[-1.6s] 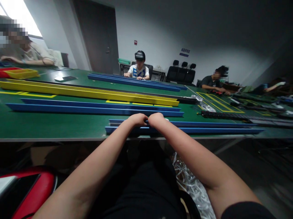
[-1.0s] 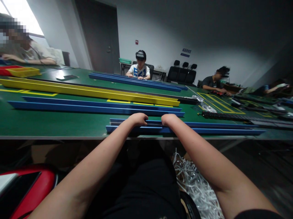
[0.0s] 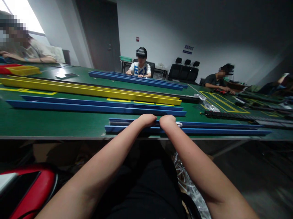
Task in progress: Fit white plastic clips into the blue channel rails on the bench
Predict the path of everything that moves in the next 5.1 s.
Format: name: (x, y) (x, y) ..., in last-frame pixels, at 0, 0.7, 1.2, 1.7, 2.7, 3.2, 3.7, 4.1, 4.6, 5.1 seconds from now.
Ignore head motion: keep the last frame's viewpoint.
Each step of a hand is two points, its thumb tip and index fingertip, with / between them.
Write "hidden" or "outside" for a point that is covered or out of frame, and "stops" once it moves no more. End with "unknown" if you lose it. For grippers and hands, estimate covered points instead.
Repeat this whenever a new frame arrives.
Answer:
long blue channel rail: (185, 128) (169, 128) (168, 128) (168, 128) (159, 129) (151, 129) (150, 129) (149, 129) (149, 130) (144, 129)
small white hand tool: (167, 124) (154, 125) (174, 122) (172, 121) (151, 124) (173, 124) (170, 124) (171, 125) (173, 126) (151, 125)
left hand: (154, 125)/(154, 124) (138, 124)/(136, 122) (136, 124)/(134, 122) (137, 124)/(135, 122) (142, 125)/(140, 124) (136, 125)/(135, 124) (138, 126)/(136, 124) (148, 126)/(146, 125) (147, 125)/(146, 125) (139, 126)/(137, 125)

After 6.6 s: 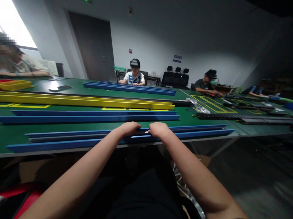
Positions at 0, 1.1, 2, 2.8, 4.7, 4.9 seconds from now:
long blue channel rail: (127, 137) (115, 138) (101, 139) (105, 139) (99, 138) (99, 138)
small white hand tool: (148, 131) (166, 130) (168, 129) (167, 132) (163, 129) (164, 129)
left hand: (140, 133)/(137, 132) (148, 133)/(147, 132) (135, 134)/(133, 133) (148, 134)/(147, 132) (139, 133)/(138, 132) (140, 133)/(139, 131)

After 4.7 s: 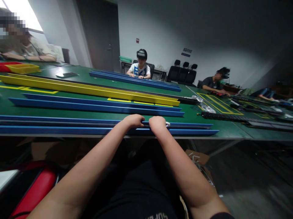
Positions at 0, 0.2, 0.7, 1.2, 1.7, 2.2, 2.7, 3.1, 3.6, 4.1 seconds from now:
small white hand tool: (167, 124) (167, 124) (167, 125) (168, 124) (168, 125) (155, 126) (174, 125) (174, 126) (154, 122) (155, 123)
left hand: (143, 126)/(142, 124) (143, 126)/(142, 124) (143, 126)/(142, 124) (143, 126)/(142, 124) (143, 126)/(142, 124) (143, 126)/(142, 124) (145, 126)/(143, 124) (154, 127)/(152, 125) (153, 126)/(152, 124) (144, 125)/(142, 124)
right hand: (151, 125)/(152, 123) (152, 124)/(152, 123) (152, 124)/(153, 124) (153, 123)/(153, 124) (153, 123)/(153, 124) (157, 127)/(159, 124) (160, 123)/(159, 124) (159, 123)/(159, 124) (154, 125)/(156, 123) (155, 122)/(158, 122)

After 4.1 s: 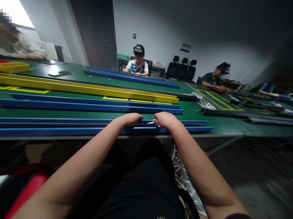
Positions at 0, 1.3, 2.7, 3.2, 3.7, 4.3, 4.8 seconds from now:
small white hand tool: (153, 122) (165, 123) (167, 123) (167, 123) (167, 123) (167, 123) (148, 124)
right hand: (153, 121)/(156, 121) (150, 123)/(149, 122) (150, 121)/(149, 122) (150, 121)/(150, 122) (151, 121)/(150, 122) (151, 121)/(150, 121) (148, 126)/(148, 122)

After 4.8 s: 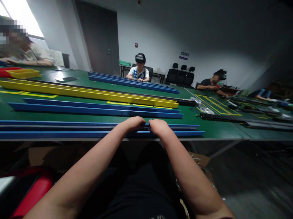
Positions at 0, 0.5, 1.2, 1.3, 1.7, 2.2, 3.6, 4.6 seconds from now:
long blue channel rail: (100, 130) (89, 131) (89, 131) (89, 131) (93, 130) (95, 131) (97, 132) (90, 130)
small white hand tool: (150, 127) (141, 129) (163, 127) (162, 127) (161, 127) (153, 128) (157, 127) hidden
left hand: (142, 128)/(141, 128) (130, 129)/(130, 128) (129, 128)/(130, 127) (129, 128)/(130, 128) (136, 129)/(136, 128) (141, 129)/(141, 127) (147, 128)/(145, 128) (134, 128)/(132, 127)
right hand: (149, 128)/(150, 125) (144, 129)/(145, 126) (147, 128)/(145, 126) (146, 128)/(145, 126) (143, 128)/(144, 126) (153, 129)/(156, 127) (155, 128)/(157, 127) (152, 126)/(152, 125)

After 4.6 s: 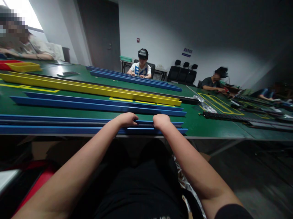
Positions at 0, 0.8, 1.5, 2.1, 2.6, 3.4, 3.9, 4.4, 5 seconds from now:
long blue channel rail: (93, 126) (95, 126) (98, 127) (87, 126) stops
small white hand tool: hidden (170, 126) (171, 126) (145, 124) (168, 125) (166, 126) (153, 123) (174, 125) (172, 126)
left hand: (137, 125)/(135, 124) (142, 126)/(141, 124) (149, 125)/(147, 124) (136, 125)/(132, 124) (135, 125)/(133, 124) (144, 126)/(142, 123) (147, 126)/(145, 123) (147, 126)/(146, 123) (150, 127)/(150, 124)
right hand: (155, 124)/(155, 122) (156, 122)/(154, 123) (155, 123)/(154, 123) (148, 125)/(150, 123) (153, 124)/(152, 123) (150, 125)/(151, 123) (153, 126)/(154, 122) (158, 123)/(157, 123) (156, 124)/(156, 123)

